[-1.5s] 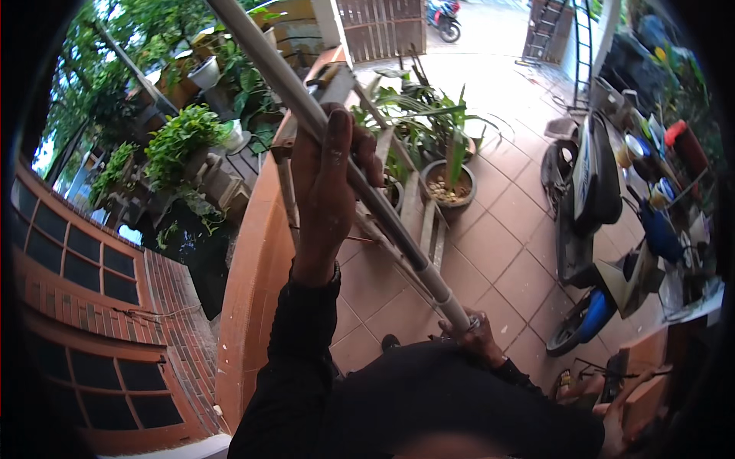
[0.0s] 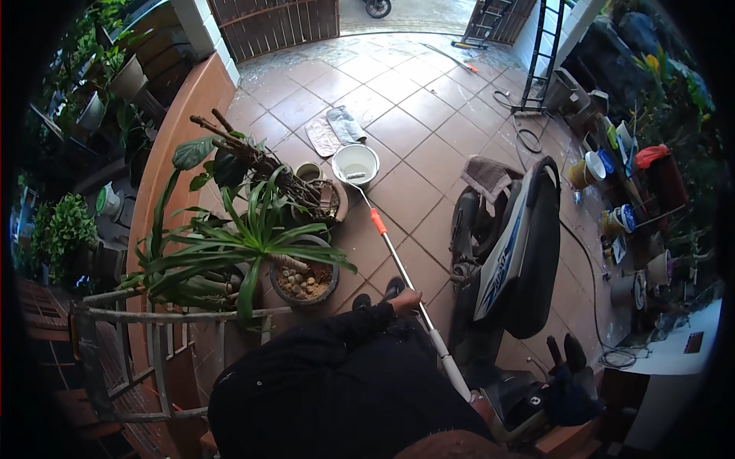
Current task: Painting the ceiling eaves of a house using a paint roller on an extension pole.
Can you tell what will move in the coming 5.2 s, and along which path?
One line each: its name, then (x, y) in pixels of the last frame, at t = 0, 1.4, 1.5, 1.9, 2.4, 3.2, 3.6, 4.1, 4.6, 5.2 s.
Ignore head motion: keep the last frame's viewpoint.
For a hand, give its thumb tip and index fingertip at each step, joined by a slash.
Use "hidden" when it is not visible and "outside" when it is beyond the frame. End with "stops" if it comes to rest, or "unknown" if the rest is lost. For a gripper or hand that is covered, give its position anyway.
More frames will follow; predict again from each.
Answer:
paint roller on extension pole: (401, 270) (417, 104) (419, 100) (397, 85) (355, 83) (315, 133) (320, 153) (319, 189) (312, 164) (325, 132)
left hand: (424, 292)/(423, 298) (433, 126)/(433, 115) (436, 118)/(435, 108) (403, 85)/(399, 81) (361, 83)/(358, 79) (295, 129)/(304, 135) (282, 141)/(294, 149) (269, 137)/(282, 146) (275, 157)/(288, 164) (311, 134)/(323, 142)
right hand: (458, 397)/(470, 398) (503, 69)/(496, 66) (502, 60)/(498, 58) (464, 39)/(451, 27) (441, 94)/(432, 80) (396, 162)/(396, 162) (362, 179)/(362, 179) (359, 191)/(359, 194) (374, 168)/(376, 170) (473, 154)/(476, 154)

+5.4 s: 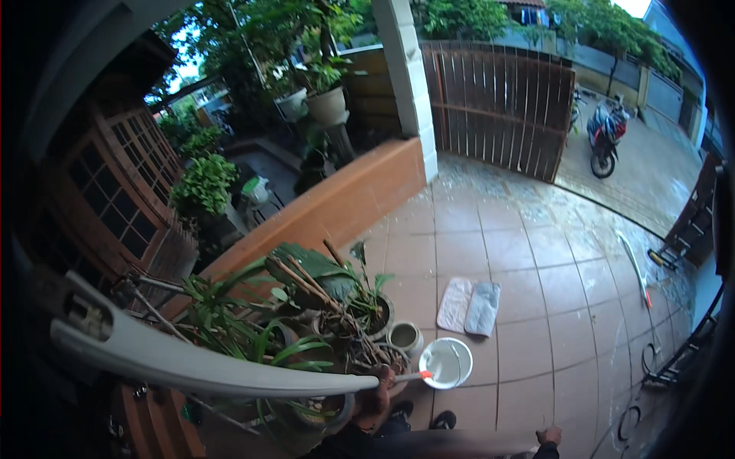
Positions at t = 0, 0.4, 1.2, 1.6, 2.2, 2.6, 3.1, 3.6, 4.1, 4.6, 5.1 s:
paint roller on extension pole: (388, 380) (394, 396) (380, 403) (341, 439) (316, 456) (329, 452) (338, 454) (338, 457) (340, 456) (349, 453) (355, 447)
left hand: (384, 367)/(389, 382) (386, 378)/(393, 390) (385, 409)/(381, 409) outside outside outside outside outside outside outside outside
right hand: (536, 433)/(548, 432) (522, 400)/(520, 409) (408, 394)/(393, 397) (372, 409)/(373, 416) (334, 432)/(335, 438) (323, 444)/(326, 441) outside/(330, 446) outside/(326, 458) (326, 457)/outside (349, 443)/(348, 445) (359, 433)/(357, 438)

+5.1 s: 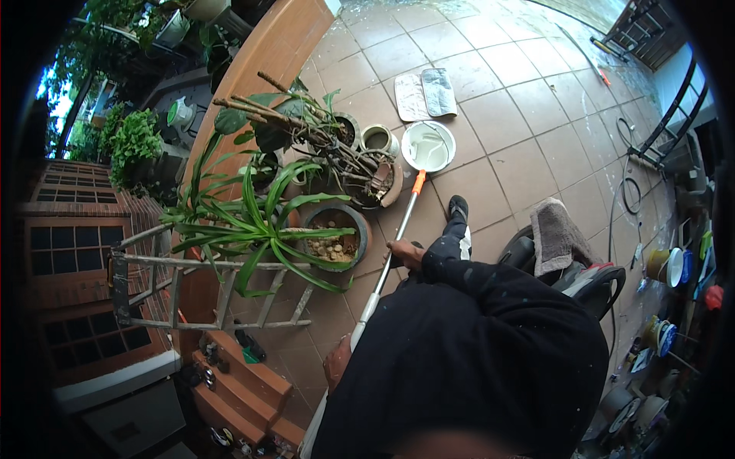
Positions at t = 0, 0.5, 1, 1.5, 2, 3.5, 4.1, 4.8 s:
paint roller on extension pole: (394, 249) (396, 244) (398, 240) (400, 233) (399, 232) (395, 270) (405, 308) (438, 279)
white paint bucket: (428, 147) (428, 147) (428, 147) (428, 147) (428, 147) (428, 147) (434, 126) (433, 105)
left hand: (357, 346)/(346, 334) (356, 345)/(345, 333) (361, 337)/(351, 323) (360, 331)/(351, 316) (363, 327)/(350, 308) (351, 370)/(341, 368) (355, 375)/(345, 378) (374, 390)/(360, 391)
right hand: (391, 238)/(391, 245) (390, 237)/(388, 243) (390, 232)/(390, 238) (396, 228)/(395, 234) (393, 222)/(393, 231) (402, 268)/(403, 262) (438, 155)/(446, 149) (435, 119)/(438, 121)

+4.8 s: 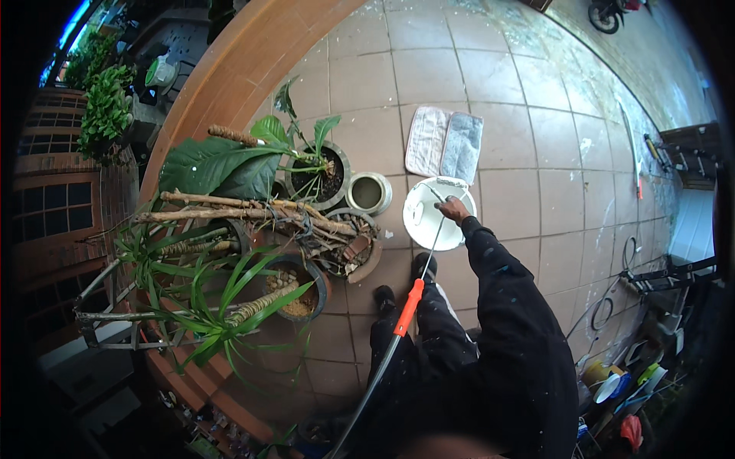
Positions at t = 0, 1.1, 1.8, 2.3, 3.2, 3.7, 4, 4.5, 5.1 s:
paint roller on extension pole: (377, 379) (340, 139) (283, 107) (297, 124) (225, 98) (210, 83) (208, 82) (169, 56) hidden
white paint bucket: (439, 213) outside outside outside stops
left hand: outside/(293, 456) (317, 341)/(300, 337) (285, 244)/(275, 247) (282, 278)/(265, 289) (248, 298)/(239, 307) (204, 268)/(197, 273) (196, 276)/(186, 277) (205, 238)/(193, 244) (88, 32)/(90, 39)
right hand: (436, 205)/(439, 207) outside outside outside (223, 29)/(225, 43) (217, 28)/(220, 40) (215, 30)/(221, 43) (162, 11)/(164, 17) (128, 26)/(126, 34)

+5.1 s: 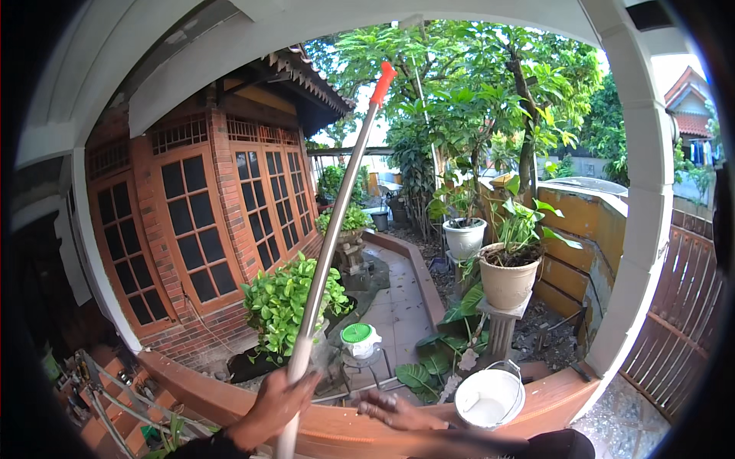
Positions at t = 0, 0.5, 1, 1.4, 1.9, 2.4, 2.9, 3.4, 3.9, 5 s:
paint roller on extension pole: (333, 229) (402, 187) (439, 129) (444, 104) (430, 82) (431, 77) (395, 92) (432, 84) (459, 71) (520, 229)
left hand: (317, 374)/(309, 394) (415, 268)/(411, 287) (434, 206)/(441, 207) (434, 261)/(435, 252) (421, 266)/(425, 267) (392, 190)/(418, 201) (380, 197)/(402, 207) (420, 178)/(437, 194) (449, 146)/(467, 166) (487, 321)/(493, 345)
right hand: (364, 405)/(355, 398) (410, 359)/(394, 357) (417, 279)/(436, 261) (447, 186)/(458, 173) (436, 139)/(440, 140) (431, 128)/(435, 128) (392, 152)/(396, 149) (431, 137)/(435, 138) (462, 111)/(466, 113) (498, 271)/(510, 261)

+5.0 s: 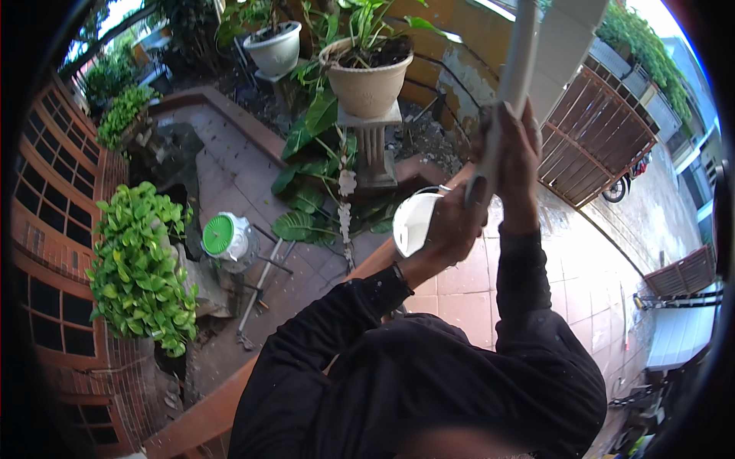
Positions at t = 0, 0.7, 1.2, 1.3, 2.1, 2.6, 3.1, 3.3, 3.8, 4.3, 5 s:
paint roller on extension pole: (523, 34) (577, 73) (549, 64) (547, 58) outside hidden hidden hidden hidden hidden hidden
left hand: (479, 180)/(484, 205) (510, 272)/(499, 253) (494, 260)/(485, 243) (492, 259)/(484, 243) (461, 229)/(448, 212) (443, 178)/(435, 141) (439, 152)/(435, 111) (419, 131)/(413, 93) (185, 57)/(216, 29) (39, 238)/(54, 182) (59, 224)/(76, 174)
right hand: (506, 106)/(502, 82) (535, 186)/(520, 193) (522, 181)/(509, 188) (520, 179)/(507, 188) (453, 131)/(470, 92) outside unknown

